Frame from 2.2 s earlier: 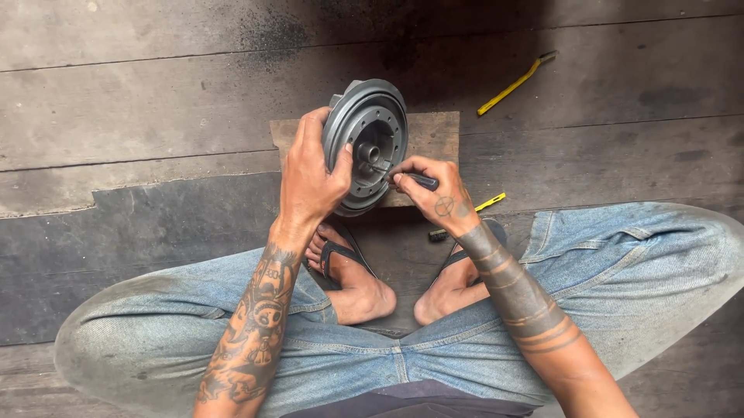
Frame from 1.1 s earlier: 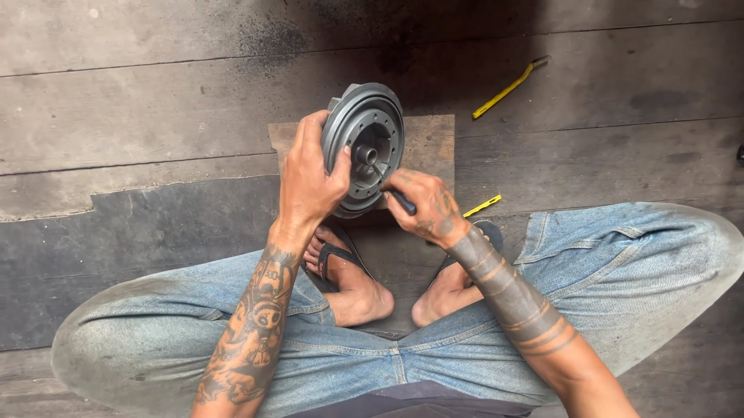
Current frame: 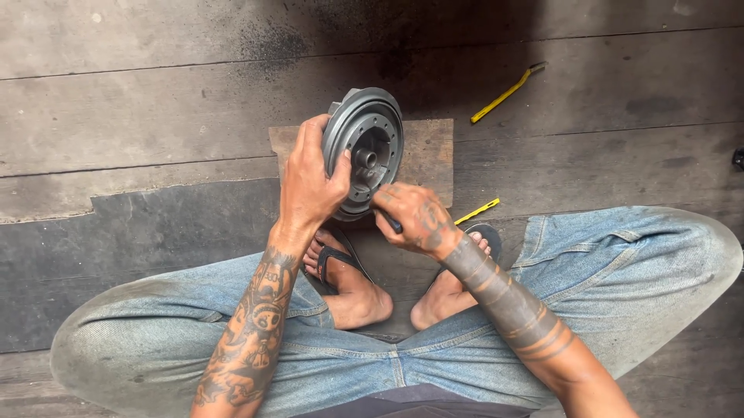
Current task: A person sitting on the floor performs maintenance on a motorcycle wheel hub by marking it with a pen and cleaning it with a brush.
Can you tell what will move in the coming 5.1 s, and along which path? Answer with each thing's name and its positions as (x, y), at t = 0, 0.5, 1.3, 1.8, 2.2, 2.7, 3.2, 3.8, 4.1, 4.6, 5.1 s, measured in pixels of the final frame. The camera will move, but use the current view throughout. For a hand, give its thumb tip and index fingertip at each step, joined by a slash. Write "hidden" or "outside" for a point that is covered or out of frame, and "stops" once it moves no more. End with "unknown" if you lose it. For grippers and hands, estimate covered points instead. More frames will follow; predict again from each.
black pen-like tool: (387, 215) (385, 214) (388, 204) (385, 211) (391, 194) (396, 190) (403, 157) (394, 171) (417, 153) (407, 163) (416, 148)
right hand: (376, 213)/(375, 206) (376, 209)/(377, 206) (377, 201)/(381, 201) (376, 208)/(376, 205) (381, 195)/(381, 190) (386, 189)/(382, 185) (391, 154)/(381, 155) (383, 173)/(381, 178) (400, 156)/(396, 159) (394, 167)/(391, 167) (401, 153)/(394, 150)

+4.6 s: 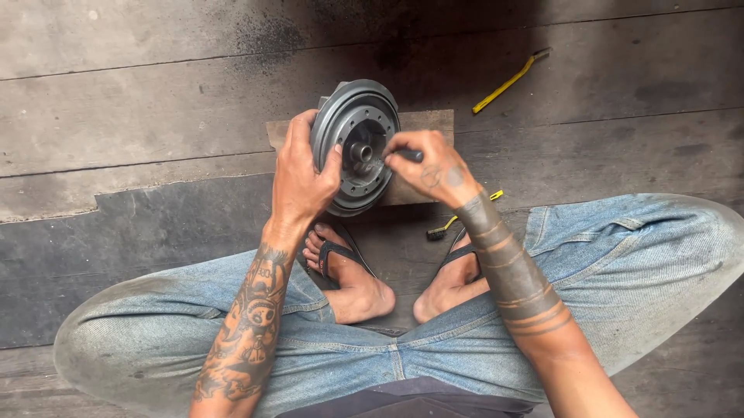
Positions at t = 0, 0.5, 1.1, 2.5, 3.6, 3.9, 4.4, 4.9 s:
grey metal wheel hub: (356, 149) (354, 147) (356, 147) (348, 153) (352, 149) (356, 150) (340, 156) (311, 161)
black pen-like tool: (402, 153) (412, 137) (411, 144) (388, 165) (396, 156) (402, 157) (514, 141) (473, 167)
left hand: (334, 150)/(321, 116) (331, 148)/(318, 113) (334, 150)/(321, 116) (339, 157)/(315, 118) (345, 156)/(317, 115) (345, 157)/(319, 115) (328, 150)/(298, 107) (295, 163)/(253, 141)
right hand: (389, 158)/(387, 159) (396, 143)/(389, 141) (399, 150)/(395, 149) (384, 168)/(378, 169) (393, 160)/(388, 160) (395, 163)/(390, 162) (505, 134)/(511, 131) (460, 164)/(466, 158)

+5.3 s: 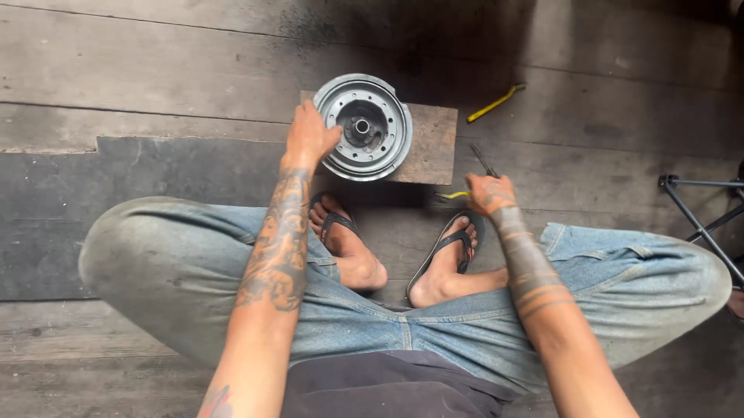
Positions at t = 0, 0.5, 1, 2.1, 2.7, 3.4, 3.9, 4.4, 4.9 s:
grey metal wheel hub: (362, 127) (361, 126) (373, 128) (357, 108) (350, 110) (357, 112) stops
yellow-handled wire brush: (464, 194) (574, 87) (467, 76) (376, 82) (358, 96) (360, 93) (380, 105) (370, 100) (389, 106)
left hand: (339, 130)/(308, 107) (330, 130)/(314, 109) (250, 47)/(245, 35) (331, 165)/(319, 159) (333, 167)/(322, 152) (333, 170)/(326, 153) (331, 169)/(324, 154) (330, 168)/(324, 153) (339, 163)/(331, 150)
right hand: (472, 197)/(472, 186) (619, 81)/(629, 62) (498, 90)/(496, 77) (410, 104)/(418, 118) (379, 108)/(380, 109) (381, 99)/(387, 110) (398, 118)/(407, 125) (395, 115)/(402, 113) (421, 122)/(423, 126)

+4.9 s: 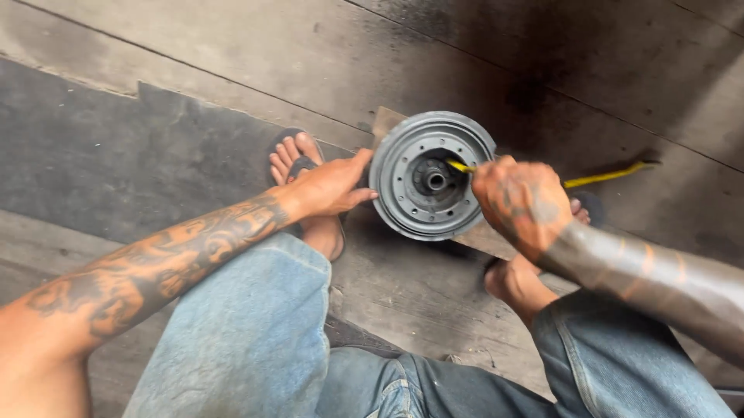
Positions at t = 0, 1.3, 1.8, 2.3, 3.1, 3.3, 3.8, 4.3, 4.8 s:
grey metal wheel hub: (434, 176) (434, 181) (435, 183) (432, 182) (431, 182) (434, 180) (456, 178) (457, 177) (431, 183)
yellow-handled wire brush: (471, 170) (477, 160) (454, 195) (441, 170) (454, 154) (470, 161) (498, 236) (506, 234) (506, 234)
left hand: (377, 196)/(369, 168) (371, 200)/(363, 170) (366, 199)/(358, 170) (364, 202)/(357, 170) (365, 201)/(360, 168) (366, 201)/(360, 167) (354, 196)/(346, 151) (365, 190)/(342, 159) (388, 204)/(362, 163)
right hand: (497, 184)/(496, 186) (511, 153)/(524, 166) (474, 178)/(483, 200) (459, 168)/(459, 182) (467, 165)/(470, 164) (491, 172)/(490, 169) (513, 240)/(513, 231) (558, 268)/(572, 264) (638, 239)/(645, 232)

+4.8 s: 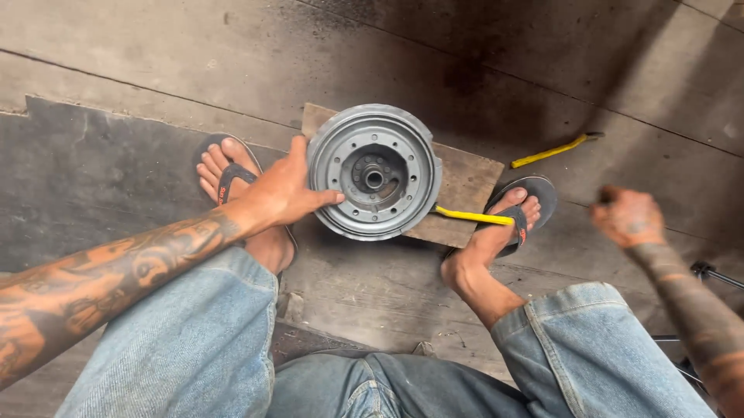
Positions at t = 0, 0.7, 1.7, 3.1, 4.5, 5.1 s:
left hand: (340, 197)/(309, 156) (343, 167)/(326, 119) (337, 174)/(323, 122) stops
right hand: (590, 207)/(596, 200) (416, 147)/(392, 128) (398, 141)/(391, 134) (397, 140)/(387, 138) (396, 142)/(387, 141) (394, 140)/(379, 136)

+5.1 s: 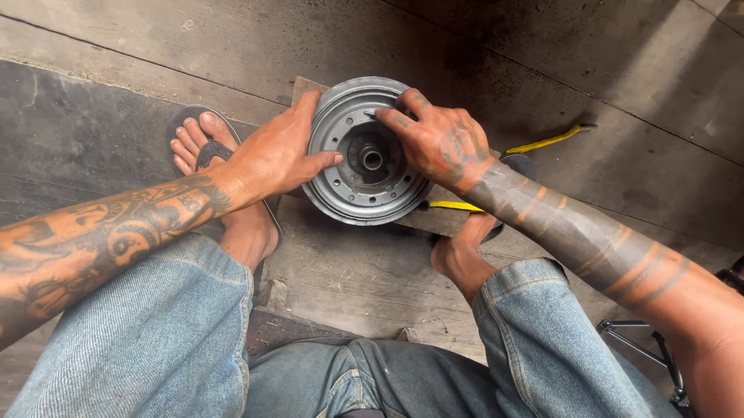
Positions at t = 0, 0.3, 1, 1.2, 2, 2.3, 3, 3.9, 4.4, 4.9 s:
right hand: (400, 124)/(382, 119) (408, 131)/(392, 129) (401, 130)/(388, 126) (402, 130)/(388, 126) (403, 128)/(389, 125) (404, 126)/(391, 126) (403, 126)/(391, 124) (403, 126)/(391, 122) (402, 127)/(391, 123) (433, 111)/(423, 98)

